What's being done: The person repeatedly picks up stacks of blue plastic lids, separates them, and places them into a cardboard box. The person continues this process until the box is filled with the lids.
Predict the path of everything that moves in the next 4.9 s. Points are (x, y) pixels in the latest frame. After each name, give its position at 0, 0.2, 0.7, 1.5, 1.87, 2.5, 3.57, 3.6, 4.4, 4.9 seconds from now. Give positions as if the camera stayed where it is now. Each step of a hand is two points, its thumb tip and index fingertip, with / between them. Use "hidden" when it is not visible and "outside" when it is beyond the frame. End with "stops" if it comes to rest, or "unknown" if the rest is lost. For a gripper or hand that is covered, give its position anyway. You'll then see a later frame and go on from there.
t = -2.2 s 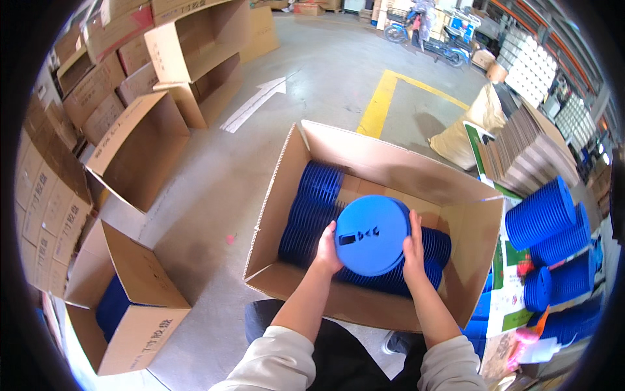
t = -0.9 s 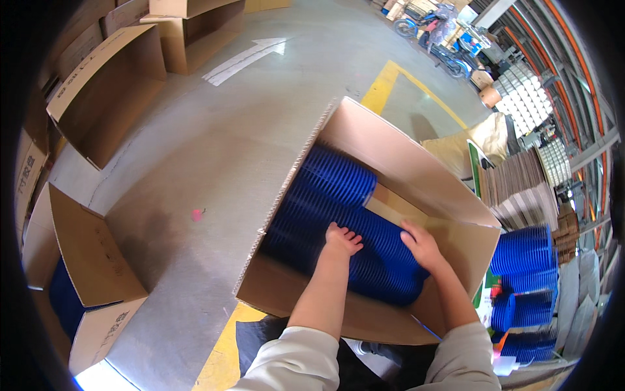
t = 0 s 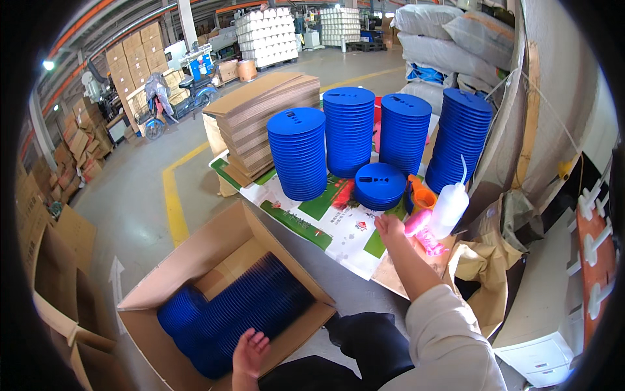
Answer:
short stack of blue plastic lids: (380, 186) (380, 186) (379, 186) (197, 309) (166, 320) (135, 342) (152, 347) stops
left hand: (243, 334)/(251, 331) (243, 342)/(250, 337) (243, 331)/(251, 327) (212, 321)/(202, 312) (188, 331)/(175, 329) (167, 338)/(158, 335) (161, 340)/(155, 331) (161, 342)/(155, 333) (167, 353)/(158, 339) (168, 343)/(165, 329)
right hand: (389, 214)/(386, 212) (383, 208)/(384, 206) (383, 212)/(388, 208) (253, 298)/(250, 291) (207, 297)/(208, 290) (188, 358)/(167, 337) (188, 347)/(169, 315) (189, 347)/(171, 313) (188, 312)/(189, 275) (188, 309)/(186, 275)

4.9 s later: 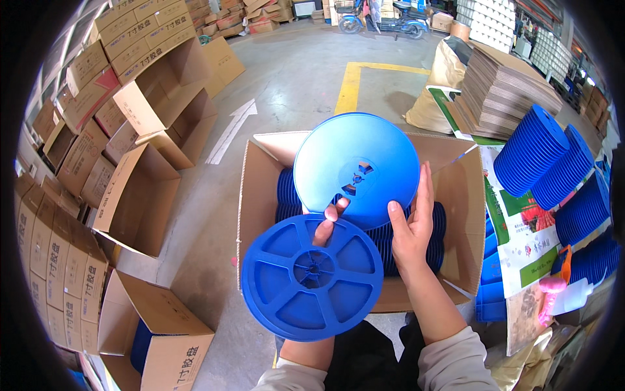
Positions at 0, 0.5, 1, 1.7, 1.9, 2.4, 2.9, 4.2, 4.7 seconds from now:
short stack of blue plastic lids: (337, 219) (326, 214) (323, 220) (330, 229) (332, 232) (356, 247) (375, 199) (346, 186) (346, 186)
left hand: (333, 220)/(336, 201) (321, 230)/(318, 214) (321, 225)/(316, 194) (321, 216)/(326, 186) (324, 221)/(333, 194) (334, 251)/(336, 240) (348, 215)/(363, 209) (361, 205)/(368, 211) (378, 226)/(384, 227)
right hand: (391, 201)/(422, 166) (415, 242)/(431, 175) (382, 226)/(419, 180) (452, 190)/(430, 158) (470, 196)/(437, 159) (389, 227)/(382, 215) (389, 169)/(389, 168) (490, 238)/(489, 233) (545, 171)/(541, 171)

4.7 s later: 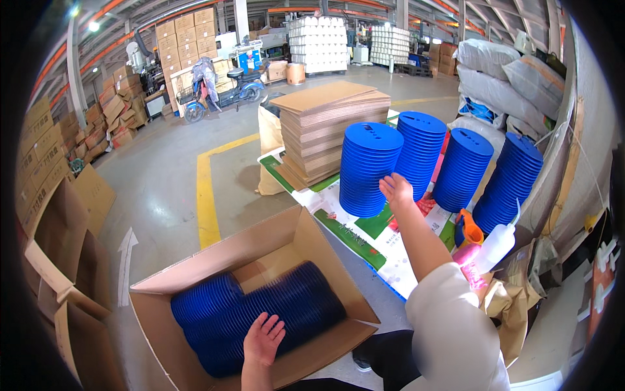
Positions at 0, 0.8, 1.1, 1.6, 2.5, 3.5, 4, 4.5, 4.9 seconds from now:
stack of blue plastic lids: (372, 150) (373, 149) (387, 160) (375, 191) (243, 338) (181, 329) (187, 335) (192, 338) (193, 340)
left hand: (256, 319)/(265, 314) (252, 312)/(262, 306) (250, 313)/(259, 306) (247, 311)/(256, 303) (235, 354)/(236, 338) (195, 341)/(185, 335) (198, 344)/(185, 331) (209, 338)/(199, 326) (200, 341)/(181, 324)
right hand: (394, 173)/(392, 173) (384, 170)/(384, 172) (401, 181)/(403, 184) (405, 206)/(406, 207) (271, 303)/(269, 304) (214, 330)/(216, 289) (238, 360)/(235, 299) (231, 323)/(228, 294) (225, 326)/(231, 282)

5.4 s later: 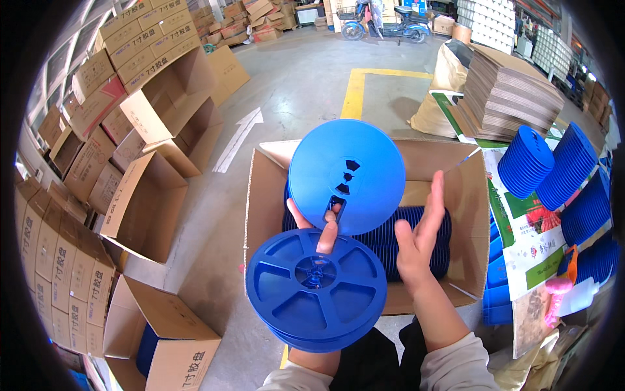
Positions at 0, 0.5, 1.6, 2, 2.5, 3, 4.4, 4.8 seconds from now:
stack of blue plastic lids: (335, 220) (331, 223) (318, 227) (328, 232) (322, 238) (319, 238) (372, 263) (385, 253)
left hand: (331, 220)/(287, 201) (331, 226)/(302, 203) (318, 235)/(314, 213) (312, 233)/(318, 221) (308, 228)/(317, 216) (318, 218)/(326, 204) (353, 265)/(346, 245) (355, 235)/(370, 236)
right hand: (396, 226)/(433, 181) (374, 247)/(403, 204) (382, 219)/(415, 179) (394, 264)/(429, 205) (395, 242)/(420, 199) (390, 218)/(416, 180) (413, 230)/(394, 235) (428, 237)/(416, 221)

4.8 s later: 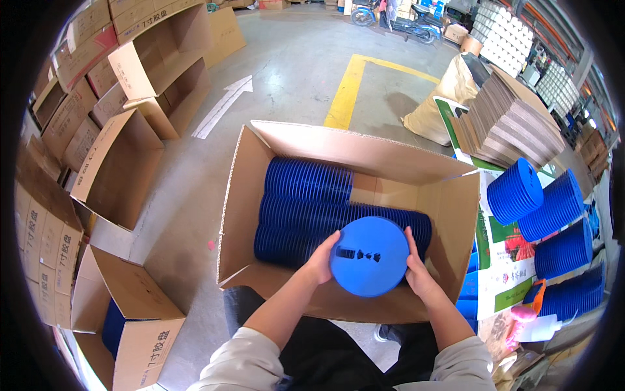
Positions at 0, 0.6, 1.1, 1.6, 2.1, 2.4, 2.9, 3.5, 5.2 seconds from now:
stack of blue plastic lids: (369, 256) (387, 209) (378, 203) (361, 190) (361, 190) (361, 190) (361, 190) (361, 190) hidden
stack of blue plastic lids: (519, 189) (519, 189) (519, 189) (519, 189) (519, 189) (519, 189) (520, 189) (527, 223) (313, 199)
left hand: (341, 233)/(355, 235) (354, 218)/(378, 217) (350, 224)/(375, 225) (377, 221)/(381, 231) (404, 261)/(398, 258) (408, 257)/(404, 256) (414, 263)/(414, 262) (414, 262)/(416, 261) (303, 218)/(291, 202)
right hand: (417, 251)/(405, 229) (384, 168)/(393, 177) (360, 164)/(376, 167) (426, 243)/(425, 234) (520, 229)/(515, 227) (515, 212)/(512, 213) (515, 210)/(515, 214) (520, 252)/(520, 250) (345, 231)/(382, 190)

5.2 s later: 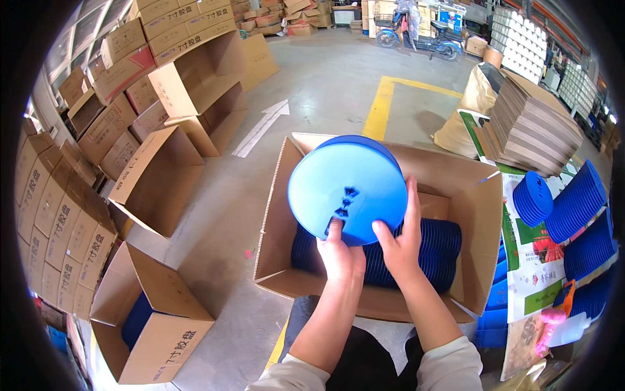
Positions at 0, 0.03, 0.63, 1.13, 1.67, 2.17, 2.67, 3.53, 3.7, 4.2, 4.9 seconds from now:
stack of blue plastic lids: (348, 191) (342, 192) (325, 202) (329, 208) (331, 211) (338, 214) (330, 213) (341, 214) (346, 216) (354, 222) (354, 222)
left hand: (339, 214)/(328, 201) (336, 213)/(326, 201) (327, 210)/(328, 199) (324, 209)/(325, 197) (329, 217)/(330, 200) (330, 218)/(332, 201) (336, 216)/(332, 187) (332, 224)/(330, 202) (338, 223)/(336, 200) (352, 220)/(350, 195) (353, 219)/(352, 191)
right hand: (376, 223)/(408, 184) (373, 227)/(406, 186) (360, 216)/(390, 173) (421, 205)/(422, 181) (373, 219)/(418, 171) (420, 222)/(440, 194) (385, 251)/(429, 201) (414, 234)/(441, 180) (401, 206)/(432, 170) (409, 205)/(444, 171) (412, 206)/(440, 171)

